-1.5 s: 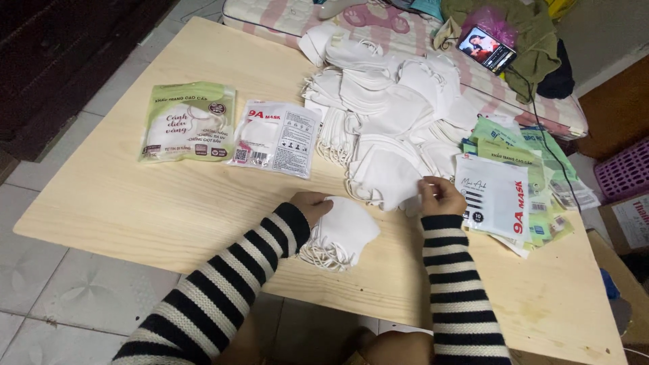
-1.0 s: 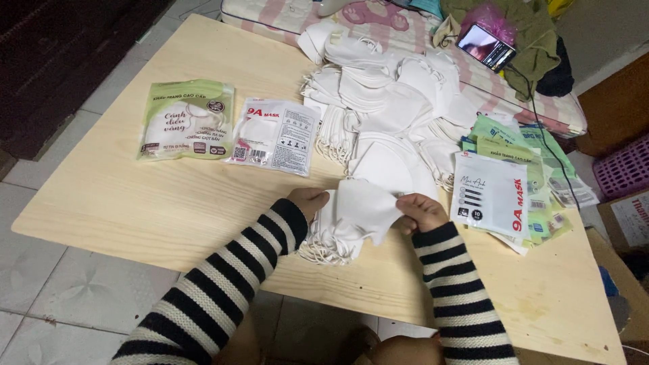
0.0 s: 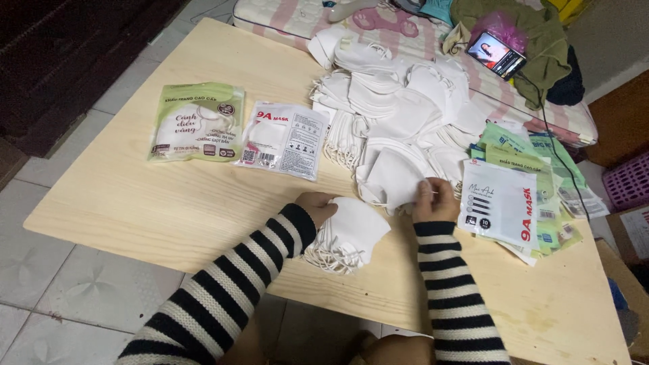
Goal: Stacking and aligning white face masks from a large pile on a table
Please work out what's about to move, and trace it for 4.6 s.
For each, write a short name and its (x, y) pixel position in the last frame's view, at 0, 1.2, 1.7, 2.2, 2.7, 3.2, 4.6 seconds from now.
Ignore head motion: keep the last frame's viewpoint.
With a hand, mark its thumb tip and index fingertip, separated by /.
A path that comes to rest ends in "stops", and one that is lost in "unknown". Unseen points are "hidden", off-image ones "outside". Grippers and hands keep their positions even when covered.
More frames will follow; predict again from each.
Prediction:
white face mask: (393, 180) (360, 229) hidden hidden hidden hidden hidden
white face mask: hidden (384, 193) (392, 188) (363, 222) (365, 224) hidden hidden
white face mask: hidden hidden hidden hidden (388, 165) (388, 168) (359, 212)
left hand: (337, 204)/(334, 196) (342, 208)/(339, 196) (333, 216)/(345, 206) (346, 191)/(343, 200) (350, 208)/(351, 207) (343, 197)/(342, 213) (341, 188)/(334, 185)
right hand: (427, 181)/(428, 181) (399, 195)/(404, 187) (420, 185)/(422, 184) (387, 213)/(389, 214) (401, 172)/(420, 152) (401, 177)/(407, 177) (369, 209)/(372, 197)

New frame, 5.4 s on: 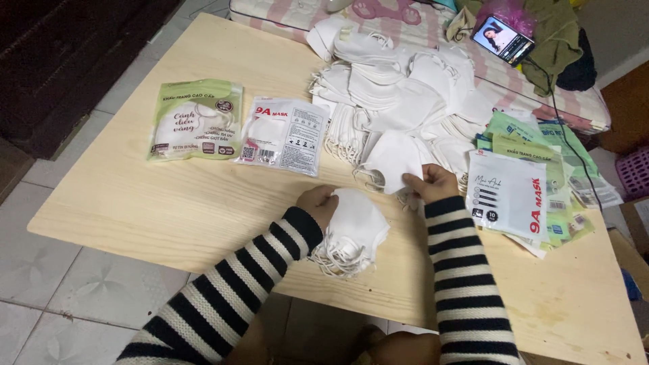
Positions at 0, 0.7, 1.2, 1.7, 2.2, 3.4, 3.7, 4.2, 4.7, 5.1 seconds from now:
white face mask: (393, 162) (359, 217) (361, 216) hidden hidden hidden hidden hidden hidden hidden
white face mask: hidden (388, 158) (388, 158) (397, 165) (362, 214) hidden hidden hidden hidden hidden
white face mask: hidden hidden hidden hidden (389, 158) (365, 206) (364, 204) hidden hidden hidden
white face mask: hidden hidden hidden hidden hidden hidden hidden (419, 177) (382, 218) (368, 219)
left hand: (335, 192)/(337, 196) (349, 196)/(337, 187) (343, 198)/(338, 190) (336, 202)/(346, 195) (340, 196)/(330, 211) (335, 184)/(340, 190) (341, 186)/(346, 184) (341, 194)/(333, 213) (344, 191)/(335, 209) (346, 198)/(345, 206)
right hand: (404, 176)/(413, 175) (374, 228)/(381, 224) (401, 170)/(422, 151) (426, 164)/(430, 162) (395, 190)/(398, 188) (393, 196)/(392, 194) (425, 179)/(428, 177) (438, 187)/(447, 184) (396, 202)/(398, 195) (403, 181)/(405, 177)

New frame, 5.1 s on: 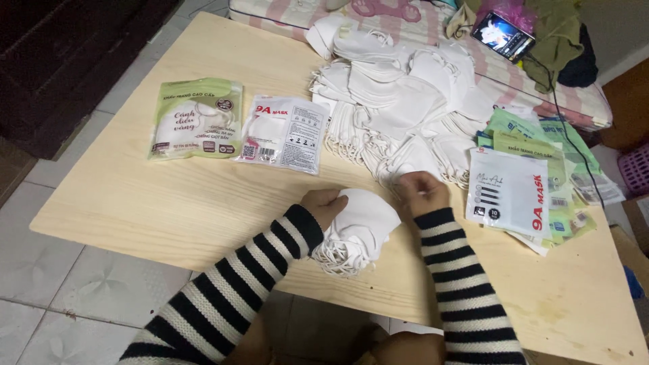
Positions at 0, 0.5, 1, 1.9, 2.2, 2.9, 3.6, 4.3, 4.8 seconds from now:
white face mask: hidden (417, 168) (425, 171) (371, 215) (371, 215) hidden hidden hidden hidden
white face mask: hidden hidden hidden (415, 166) (415, 167) (380, 211) (370, 215) hidden hidden
white face mask: hidden hidden hidden hidden hidden hidden (414, 165) (417, 168) (370, 219)
left hand: (345, 195)/(345, 203) (346, 193)/(336, 211) (344, 196)/(338, 207) (348, 194)/(336, 213) (346, 194)/(335, 213) (344, 191)/(343, 201) (349, 194)/(335, 214) (344, 204)/(345, 175) (351, 196)/(332, 211)
right hand: (402, 177)/(404, 174) (418, 184)/(449, 165) (449, 169)/(452, 167) (419, 180)/(447, 165) (422, 181)/(448, 165) (404, 198)/(407, 192) (418, 177)/(435, 167) (448, 168)/(452, 167) (383, 203)/(385, 199)

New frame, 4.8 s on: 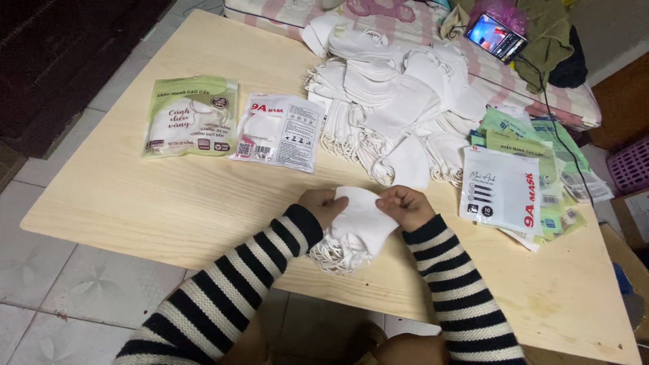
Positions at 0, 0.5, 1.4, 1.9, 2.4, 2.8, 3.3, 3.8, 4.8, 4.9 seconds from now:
stack of white face masks: (347, 234) (356, 234) (345, 238) (343, 231) (350, 225) (387, 174) (389, 166) stops
small stack of white face masks: hidden (406, 163) (373, 208) (340, 160) (326, 151) (347, 200) (343, 199) (344, 215) (343, 204) (340, 202)
white face mask: hidden hidden hidden hidden hidden hidden (399, 180) (361, 217) hidden hidden
left hand: (346, 195)/(328, 210) (350, 209)/(350, 205) (346, 185)/(351, 186) (317, 149)/(308, 148) (292, 141)/(295, 137) (331, 181)/(332, 188) (326, 181)/(330, 185) (344, 189)/(348, 184) (327, 181)/(328, 184) (323, 179)/(325, 181)
right hand: (378, 202)/(381, 198) (410, 176)/(441, 160) (393, 191)/(394, 186) (373, 191)/(375, 180) (353, 222)/(362, 186) (393, 183)/(415, 152) (411, 175)/(420, 171) (365, 199)/(369, 202) (416, 173)/(421, 173) (429, 170)/(433, 170)

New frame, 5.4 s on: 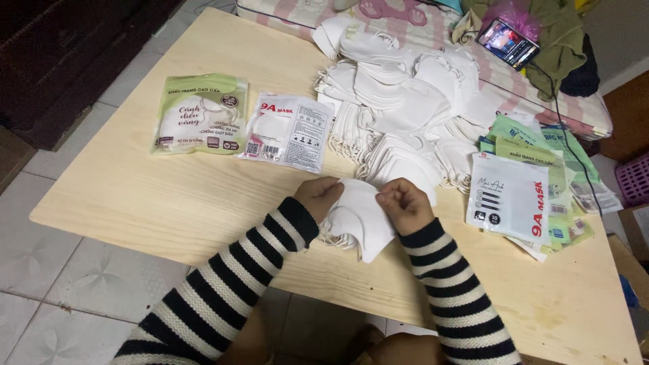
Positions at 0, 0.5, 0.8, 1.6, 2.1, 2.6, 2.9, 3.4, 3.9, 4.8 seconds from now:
white face mask: hidden hidden (401, 183) (361, 219) hidden hidden hidden hidden hidden hidden
white face mask: hidden hidden hidden hidden hidden (402, 183) (386, 208) (361, 221) hidden hidden
white face mask: hidden hidden hidden hidden hidden hidden hidden hidden (399, 182) (362, 221)
right hand: (379, 196)/(383, 191) (396, 178)/(403, 174) (406, 188)/(425, 169) (363, 197)/(369, 196) (398, 179)/(412, 168) (425, 173)/(430, 171) (396, 192)/(403, 188) (361, 202)/(366, 203) (397, 187)/(421, 169) (366, 205)/(370, 204)

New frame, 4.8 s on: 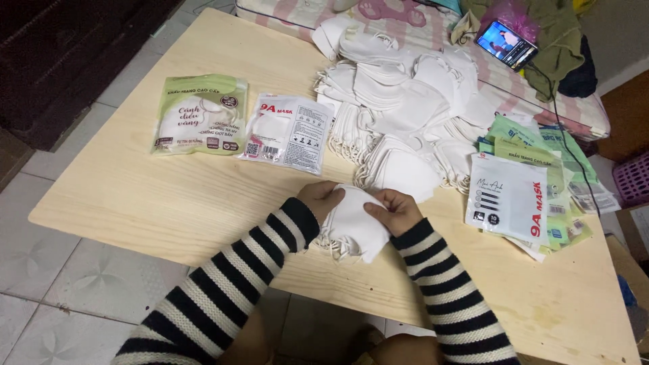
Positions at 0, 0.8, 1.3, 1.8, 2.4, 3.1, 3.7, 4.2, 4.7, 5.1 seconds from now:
white face mask: hidden (401, 178) (384, 205) (360, 218) hidden hidden hidden hidden hidden hidden
white face mask: hidden hidden hidden hidden (400, 179) (367, 216) hidden hidden hidden hidden
white face mask: hidden hidden hidden hidden hidden hidden (398, 180) (396, 183) (382, 207) (362, 216)
left hand: (342, 188)/(343, 183) (340, 194)/(337, 181) (334, 190)/(331, 180) (339, 191)/(339, 182) (339, 199)/(352, 195) (345, 185)/(338, 205) (344, 194)/(340, 207) (340, 192)/(339, 185) (345, 183)/(345, 181) (348, 189)/(353, 186)
right hand: (365, 206)/(370, 205) (410, 180)/(432, 163) (399, 190)/(406, 184) (374, 197)/(376, 198) (399, 189)/(422, 172) (369, 220)/(373, 200) (401, 188)/(424, 164) (409, 183)/(421, 174) (394, 197)/(395, 195) (371, 202)/(375, 205)

